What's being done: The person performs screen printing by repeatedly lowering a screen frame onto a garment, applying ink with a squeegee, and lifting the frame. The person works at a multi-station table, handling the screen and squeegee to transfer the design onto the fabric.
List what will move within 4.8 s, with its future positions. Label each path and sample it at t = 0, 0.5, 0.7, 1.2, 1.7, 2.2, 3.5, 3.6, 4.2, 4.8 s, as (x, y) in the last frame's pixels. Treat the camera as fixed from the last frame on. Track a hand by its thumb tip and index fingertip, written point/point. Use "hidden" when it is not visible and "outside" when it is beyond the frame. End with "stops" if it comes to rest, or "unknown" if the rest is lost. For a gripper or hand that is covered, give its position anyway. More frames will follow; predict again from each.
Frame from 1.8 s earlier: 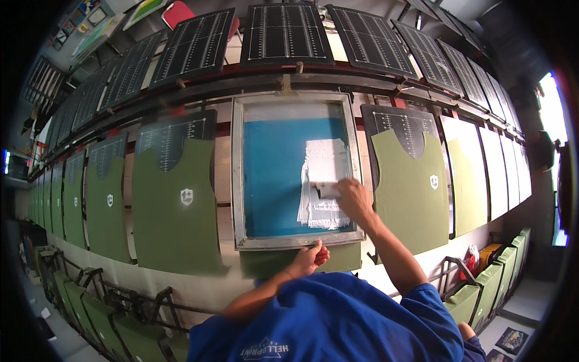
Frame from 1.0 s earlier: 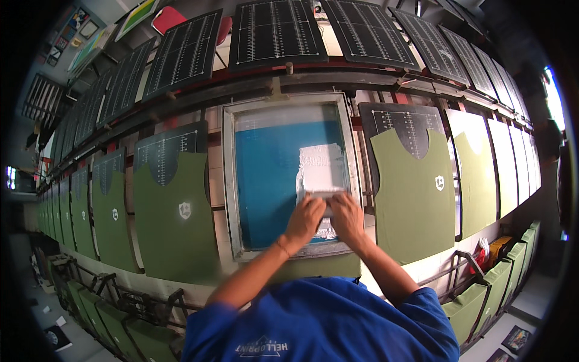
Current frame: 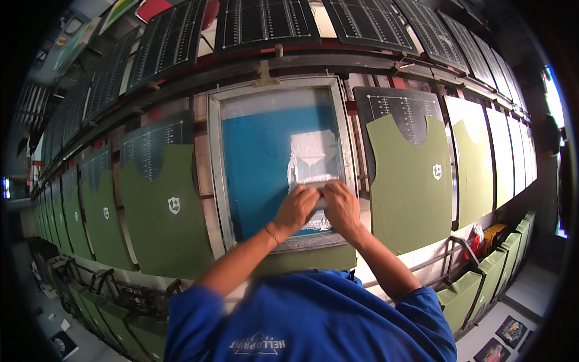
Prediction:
metal screen printing frame with blue mesh: (281, 165) (281, 165) (281, 165) (281, 165) (282, 164) (286, 158) (407, 161) (408, 161) (409, 154) (401, 154)
squeegee with metal handle: (319, 189) (328, 201) (327, 207) (333, 207) (331, 201) (331, 201) (427, 210) (428, 209) (430, 196) (426, 201)
left hand: (316, 208)/(318, 195) (321, 232)/(322, 218) (254, 268)/(244, 259) (117, 314)/(127, 314) (229, 227)/(225, 228) (233, 204)/(232, 211) (338, 205)/(335, 208) (342, 204)/(338, 207) (351, 200)/(344, 207) (328, 210)/(332, 206)
right hand: (330, 199)/(324, 193) (336, 217)/(330, 207) (338, 235)/(330, 219) (337, 208)/(336, 186) (364, 190)/(369, 176) (362, 194)/(357, 188) (449, 199)/(444, 205) (450, 198)/(445, 203) (448, 186)/(442, 184) (441, 185)/(436, 184)

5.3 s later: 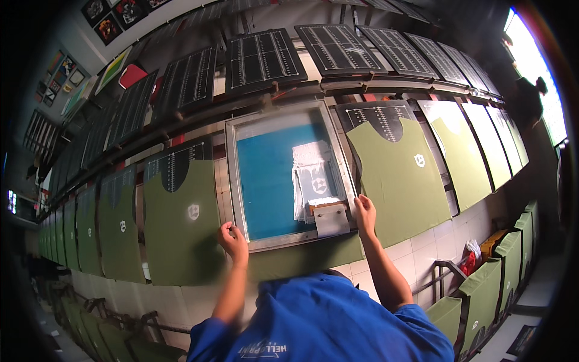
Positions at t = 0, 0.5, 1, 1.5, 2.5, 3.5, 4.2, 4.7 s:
squeegee with metal handle: (330, 218) (333, 216) (317, 163) (317, 171) (322, 198) (329, 232) (320, 193) (321, 221)
left hand: (231, 226)/(230, 224) (328, 236)/(333, 243) (324, 236)/(332, 243) (323, 234)/(331, 241) (318, 206)/(320, 195) (324, 243)/(326, 230) (317, 204)/(320, 191) (289, 230)/(280, 219)
right hand: (356, 198)/(359, 196) (344, 231)/(338, 218) (328, 165)/(322, 161) (327, 171)/(321, 167) (332, 203)/(327, 197) (337, 234)/(331, 227) (330, 199)/(324, 193) (332, 225)/(336, 208)

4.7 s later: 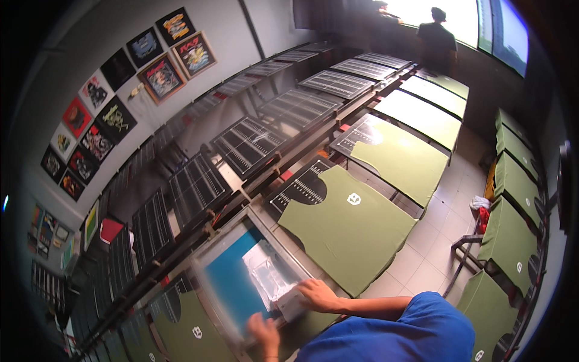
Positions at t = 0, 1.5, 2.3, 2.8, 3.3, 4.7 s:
metal screen printing frame with blue mesh: (252, 275) (327, 216) (323, 209) (325, 213) stops
squeegee with metal handle: (291, 302) (379, 231) (375, 217) (377, 223) (377, 223) (337, 191)
left hand: (270, 320)/(260, 315) (305, 276)/(306, 276) (306, 264)/(302, 268) (298, 282)/(305, 277) (309, 270)/(309, 272) (378, 232)/(388, 233)
right hand: (301, 301)/(296, 287) (390, 200)/(387, 204) (384, 188)/(382, 194) (383, 194)/(381, 198) (383, 195)/(381, 199) (345, 187)/(339, 185)

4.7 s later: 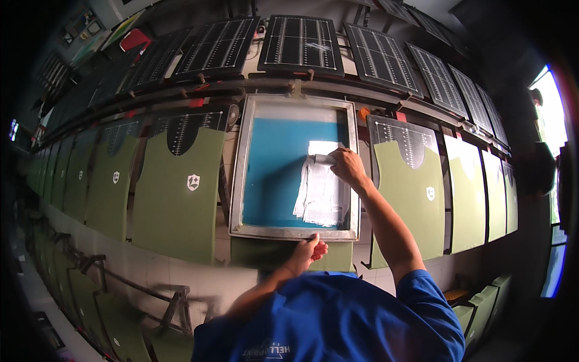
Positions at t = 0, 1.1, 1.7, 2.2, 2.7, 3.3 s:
squeegee with metal handle: (327, 159) (322, 208) (324, 165) (314, 221) stops
left hand: (317, 234)/(322, 244) (317, 216)/(324, 206) (318, 171)/(326, 163) (312, 243)/(318, 231) (225, 199)/(218, 194) (228, 195)/(223, 195)
right hand: (335, 166)/(331, 158) (336, 214)/(330, 206) (336, 169)/(331, 166) (326, 238)/(323, 225) (352, 215)/(349, 214) (355, 211)/(348, 215)

